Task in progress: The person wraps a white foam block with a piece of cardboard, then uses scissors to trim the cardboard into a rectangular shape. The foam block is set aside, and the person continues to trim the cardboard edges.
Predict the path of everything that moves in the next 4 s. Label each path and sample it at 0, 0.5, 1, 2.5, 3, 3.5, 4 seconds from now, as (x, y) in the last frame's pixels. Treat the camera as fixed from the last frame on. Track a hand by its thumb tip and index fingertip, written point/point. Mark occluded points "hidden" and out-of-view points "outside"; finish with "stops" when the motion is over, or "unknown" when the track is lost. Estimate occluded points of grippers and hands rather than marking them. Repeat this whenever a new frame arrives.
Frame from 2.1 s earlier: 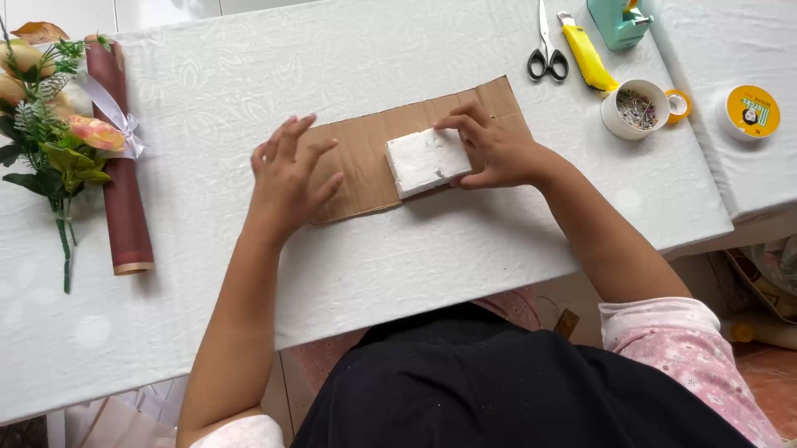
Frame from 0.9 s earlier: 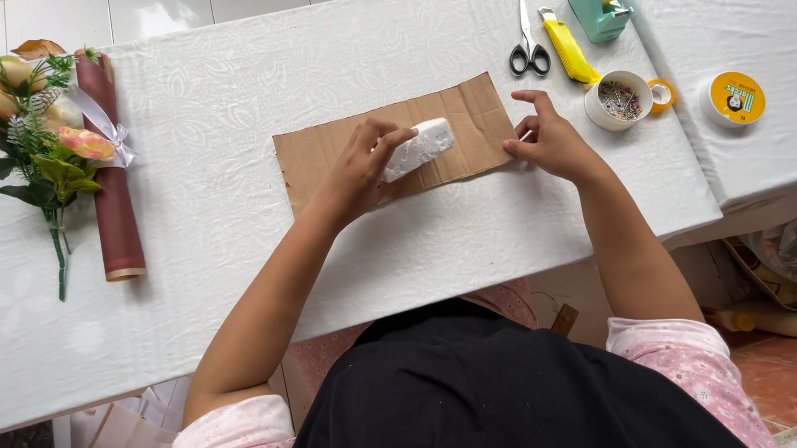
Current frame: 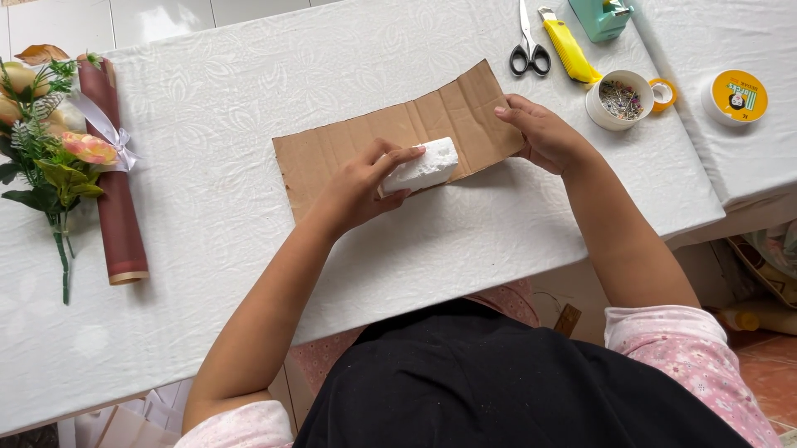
left hand: (401, 194)/(418, 156) (403, 193)/(419, 155) (404, 192)/(420, 154) (361, 150)/(361, 146) (375, 162)/(371, 133) (341, 149)/(331, 152) (342, 154)/(339, 155)
right hand: (498, 106)/(484, 101) (464, 123)/(431, 128) (440, 126)/(438, 102) (433, 135)/(412, 109) stops

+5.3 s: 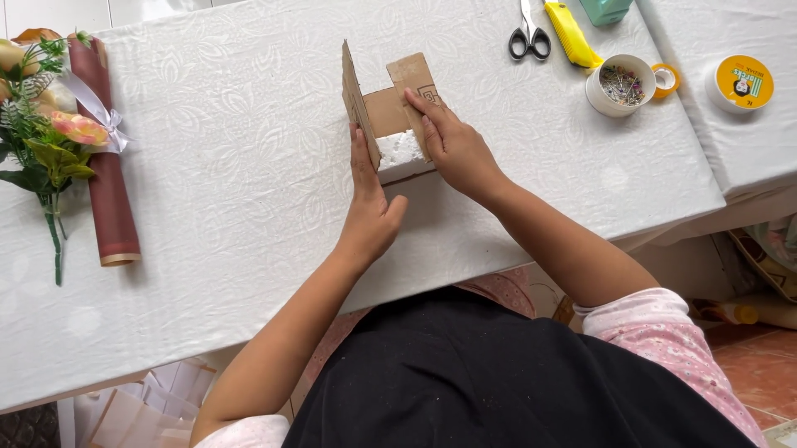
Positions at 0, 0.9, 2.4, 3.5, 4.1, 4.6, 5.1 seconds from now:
white foam block: (402, 154) (413, 156) (423, 135) (400, 183) (400, 159) (398, 166) (397, 135)
brown cardboard strip: (387, 113) (392, 110) (367, 128) (399, 189) (397, 179) (395, 179) (391, 191)
left hand: (394, 204)/(356, 128) (389, 192)/(402, 127) (395, 184)/(321, 122) (349, 134)/(349, 130) (348, 146)/(374, 122) (345, 152)/(365, 119) (351, 165)/(367, 156)
right hand: (425, 118)/(404, 92) (424, 118)/(409, 90) (441, 161)/(452, 120) (410, 162)/(403, 133) (423, 137)/(407, 105) (436, 161)/(436, 123) (416, 106)/(407, 107)

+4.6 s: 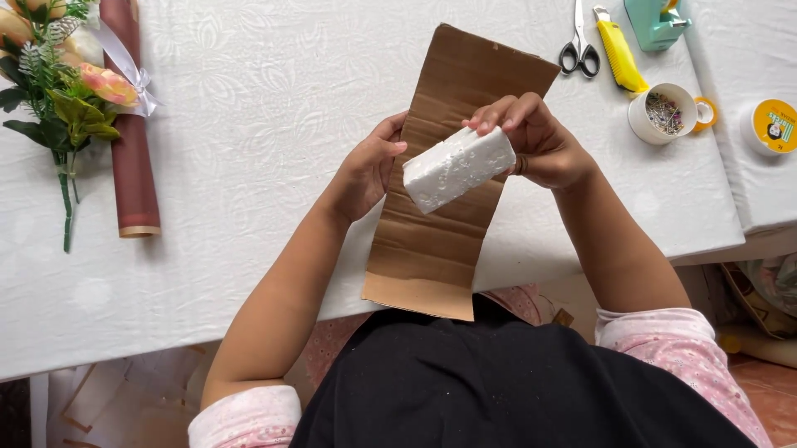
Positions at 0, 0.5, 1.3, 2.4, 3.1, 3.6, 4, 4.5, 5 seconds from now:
white foam block: (458, 168) (451, 135) (471, 162) (491, 163) (491, 154) (508, 147) (509, 141) (444, 117) (446, 120)
brown cardboard strip: (448, 180) (433, 190) (430, 190) (466, 165) (464, 156) (486, 158) (533, 210) (490, 113) (491, 130)
left hand: (399, 146)/(418, 114) (395, 158)/(414, 152) (396, 144)/(410, 123) (520, 220)/(456, 109) (527, 209)/(453, 103) (554, 230)/(465, 83) (544, 211)/(481, 70) (505, 172)/(455, 95) (493, 175)/(452, 104)
right hand: (498, 168)/(509, 130) (477, 108)/(464, 108) (472, 112)/(447, 116) (491, 115)/(468, 132) (504, 109)/(476, 131) (511, 101)/(493, 108) (515, 95)/(495, 106) (634, 110)/(493, 100) (486, 133)/(487, 135)

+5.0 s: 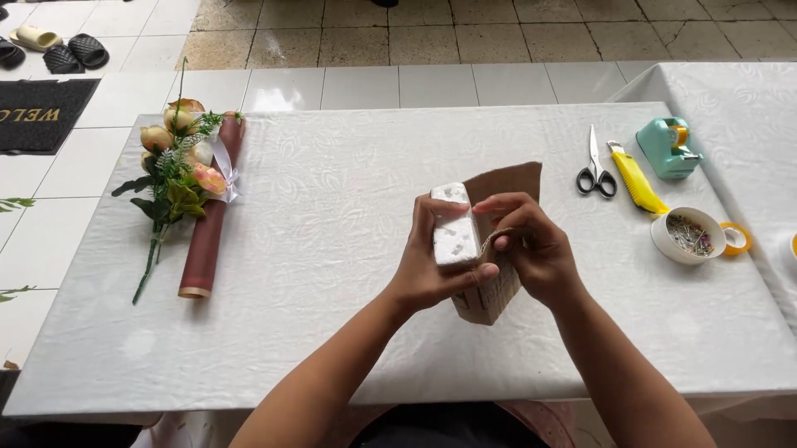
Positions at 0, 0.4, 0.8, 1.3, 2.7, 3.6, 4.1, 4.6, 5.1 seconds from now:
white foam block: (455, 225) (462, 237) (460, 248) (466, 259) (491, 222) (482, 236) (417, 220) (451, 218) (457, 238)
brown cardboard strip: (496, 236) (504, 243) (493, 222) (495, 219) (492, 252) (511, 231) (457, 227) (481, 221) (465, 242)
left hand: (494, 275)/(462, 213) (500, 293)/(473, 227) (504, 300)/(467, 233) (513, 318)/(477, 248) (473, 267)/(448, 219) (489, 268)/(451, 228) (431, 256)/(381, 228) (464, 231)/(420, 226) (470, 244)/(426, 230)
right hand: (492, 239)/(494, 241) (486, 241)/(489, 249) (486, 254)/(511, 213) (497, 254)/(489, 219) (528, 237)/(534, 235) (506, 252)/(539, 255) (540, 217)/(633, 177) (500, 231)/(506, 228) (487, 258)/(491, 251)

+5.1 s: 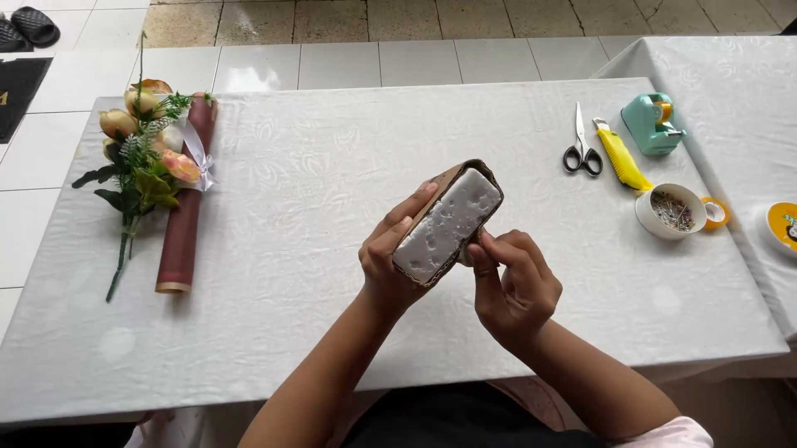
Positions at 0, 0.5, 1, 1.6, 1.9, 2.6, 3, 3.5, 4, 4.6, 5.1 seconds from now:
white foam block: (447, 227) (454, 213) (429, 180) (438, 184) (438, 179) (437, 168) (439, 193) (447, 204) (438, 212) (441, 214) (431, 235)
brown cardboard strip: (455, 230) (463, 227) (441, 220) (441, 242) (440, 243) (434, 220) (464, 217) (460, 233) (455, 229) (439, 209) (436, 193)
left hand: (460, 232)/(414, 219) (478, 254)/(419, 209) (441, 209)/(400, 189) (437, 195)/(415, 197) (431, 199)/(413, 200) (422, 187)/(396, 171) (447, 231)/(409, 184) (435, 240)/(423, 189) (373, 201)/(406, 190) (390, 214)/(401, 184) (399, 198)/(426, 178)
right hand: (478, 246)/(482, 239) (480, 246)/(476, 229) (476, 222)/(461, 198) (439, 209)/(441, 199) (437, 212)/(442, 206) (462, 221)/(484, 159) (483, 209)/(479, 169) (500, 215)/(467, 182) (490, 209)/(457, 187) (494, 192)/(452, 185) (483, 203)/(441, 200)

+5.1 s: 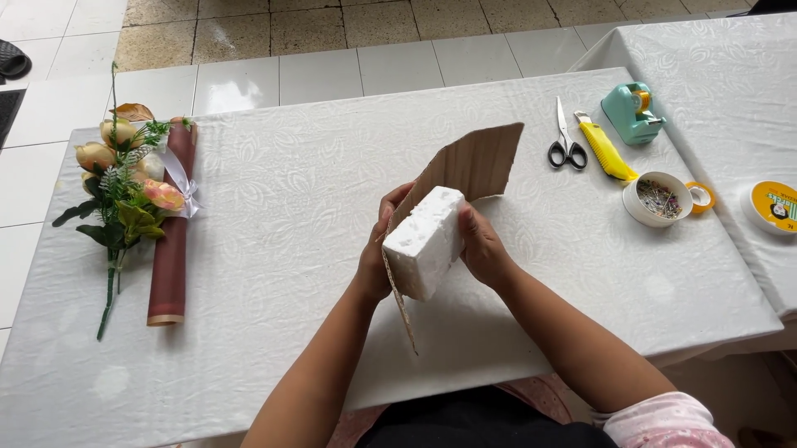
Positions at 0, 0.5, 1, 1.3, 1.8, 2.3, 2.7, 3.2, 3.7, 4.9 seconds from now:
white foam block: (425, 241) (424, 234) (570, 115) (461, 185) (442, 219) (486, 240) (460, 276) (455, 269) (457, 257) (456, 229)
brown cardboard strip: (426, 199) (403, 225) (366, 206) (374, 213) (367, 229) (410, 245) (403, 305) (385, 325) (442, 228) (488, 236)
left hand: (389, 207)/(414, 185) (390, 207)/(428, 199) (355, 212)/(343, 193) (375, 236)/(374, 208) (406, 264)/(395, 225) (415, 241)/(411, 214) (401, 282)/(460, 243) (442, 314)/(451, 239) (422, 299)/(426, 237) (454, 284)/(440, 218)
right hand: (473, 206)/(431, 205) (478, 206)/(431, 205) (634, 120)/(596, 97) (502, 197)/(506, 160) (460, 226)/(454, 171) (505, 244)/(497, 189) (475, 273)/(452, 229) (459, 290)/(449, 221) (463, 259)/(482, 213) (458, 264)/(463, 183)

